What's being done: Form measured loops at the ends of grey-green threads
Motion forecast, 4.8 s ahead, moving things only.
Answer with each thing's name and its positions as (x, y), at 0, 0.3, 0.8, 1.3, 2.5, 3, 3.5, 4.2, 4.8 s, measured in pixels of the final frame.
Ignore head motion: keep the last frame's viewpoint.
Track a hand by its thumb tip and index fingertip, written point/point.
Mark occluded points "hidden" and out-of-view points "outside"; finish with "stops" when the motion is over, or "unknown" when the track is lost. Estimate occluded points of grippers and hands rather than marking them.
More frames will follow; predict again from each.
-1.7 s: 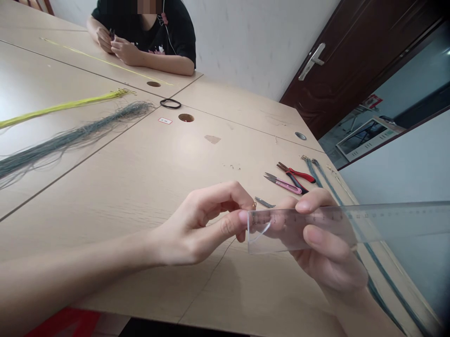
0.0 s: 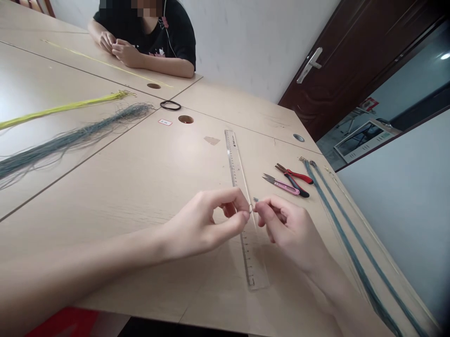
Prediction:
grey-green thread with wire end: (251, 210) (250, 218) (256, 219) (258, 220) (260, 229) stops
left hand: (246, 215)/(245, 225) (242, 224)/(241, 233) (254, 214)/(251, 228) (252, 218)/(253, 228) (254, 227)/(258, 236) (254, 229)/(259, 239) stops
right hand: (254, 206)/(258, 221) (254, 215)/(255, 225) (261, 223)/(260, 228) (272, 219)/(264, 230) (263, 236)/(264, 236) (264, 231)/(267, 231) (264, 237)/(267, 237) (264, 239)/(266, 240) (264, 238)/(265, 241)

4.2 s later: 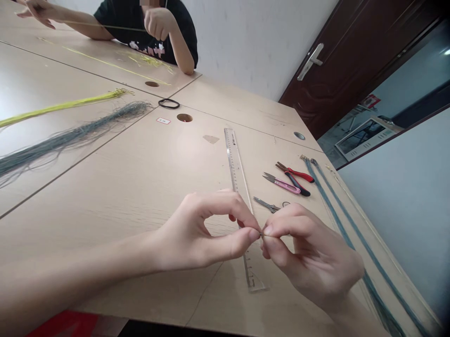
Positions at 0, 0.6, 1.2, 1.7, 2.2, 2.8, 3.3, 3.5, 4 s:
grey-green thread with wire end: (262, 234) (261, 234) (260, 235) (260, 234) (254, 221) stops
left hand: (254, 232)/(259, 240) (254, 233)/(257, 243) (250, 233)/(255, 242) (251, 233)/(255, 242) (246, 220)/(249, 228) (256, 215)/(256, 229) (251, 219)/(253, 232) (255, 218)/(255, 230) (259, 226)/(257, 239)
right hand: (265, 240)/(267, 242) (264, 239)/(265, 243) (264, 240)/(264, 246) (265, 240)/(265, 244) (259, 226)/(262, 233) (259, 221)/(253, 217) (261, 225)/(254, 221) (260, 225)/(258, 225) (261, 224)/(261, 232)

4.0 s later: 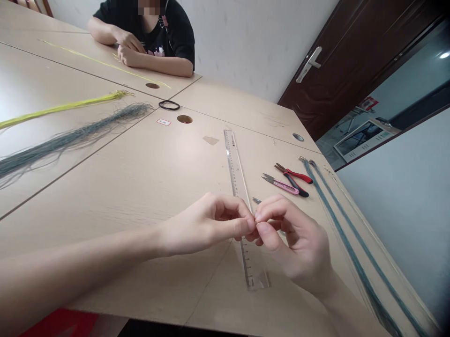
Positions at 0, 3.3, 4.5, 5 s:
left hand: (258, 226)/(256, 239) (258, 321)/(267, 308) (145, 105)/(144, 103) unknown
right hand: (260, 224)/(259, 231) (229, 177)/(227, 176) (233, 177)/(225, 177) (234, 177)/(225, 176)

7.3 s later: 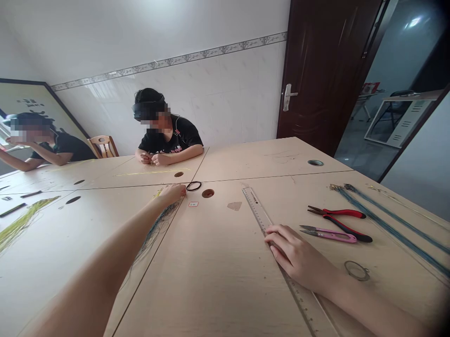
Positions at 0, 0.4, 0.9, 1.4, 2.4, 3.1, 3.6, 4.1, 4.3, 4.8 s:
grey-green thread with wire end: hidden hidden hidden hidden (171, 188) (149, 151) (176, 166) (228, 194) outside (278, 317)
left hand: (187, 193)/(186, 190) (186, 195)/(185, 192) (186, 195)/(184, 192) (183, 187)/(181, 185) (170, 160)/(169, 161) (111, 52)/(114, 45) unknown
right hand: (274, 246)/(266, 247) (273, 245)/(265, 246) (274, 246)/(266, 248) (274, 245)/(265, 247) (276, 246)/(268, 251) (270, 249)/(269, 249) (269, 252)/(267, 246) (271, 247)/(269, 242) (287, 232)/(284, 229) (305, 252)/(293, 255)

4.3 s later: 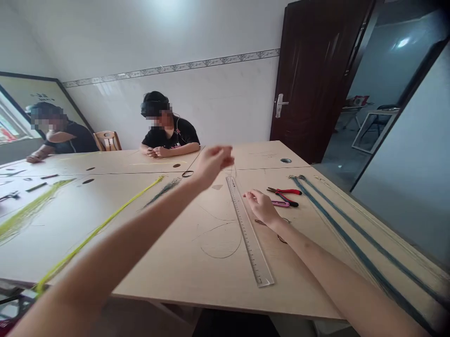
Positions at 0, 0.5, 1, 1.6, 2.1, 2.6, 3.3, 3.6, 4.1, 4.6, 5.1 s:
left hand: (231, 146)/(233, 149) (233, 198)/(234, 199) (235, 200)/(236, 201) (230, 197)/(234, 195) (241, 204)/(245, 208) (242, 207)/(244, 212) (242, 205)/(242, 210) (241, 204)/(241, 210) (242, 205)/(242, 211) stops
right hand: (243, 196)/(243, 197) (247, 203)/(242, 206) (238, 216)/(236, 215) (241, 210)/(241, 212) (243, 206)/(244, 208) (244, 204)/(244, 207) (246, 205)/(245, 210) stops

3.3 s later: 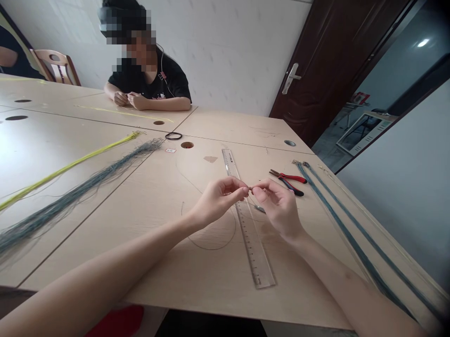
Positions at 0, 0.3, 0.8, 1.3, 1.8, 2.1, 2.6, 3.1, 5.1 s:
grey-green thread with wire end: (220, 215) (220, 216) (220, 216) (221, 216) (220, 216) (220, 217) (221, 218) (221, 218) (204, 210)
left hand: (250, 189)/(248, 195) (249, 187)/(247, 194) (249, 188)/(247, 196) (249, 189)/(249, 196) (251, 192)/(250, 197) (250, 192)/(250, 197) (252, 194)/(249, 202) (250, 192)/(249, 199) (141, 142)/(136, 144)
right hand: (255, 189)/(252, 196) (252, 192)/(250, 197) (252, 194)/(252, 198) (255, 190)/(255, 194) (253, 191)/(253, 196) (253, 191)/(253, 195) (252, 191)/(253, 195) (253, 191)/(253, 196) (255, 181)/(255, 187)

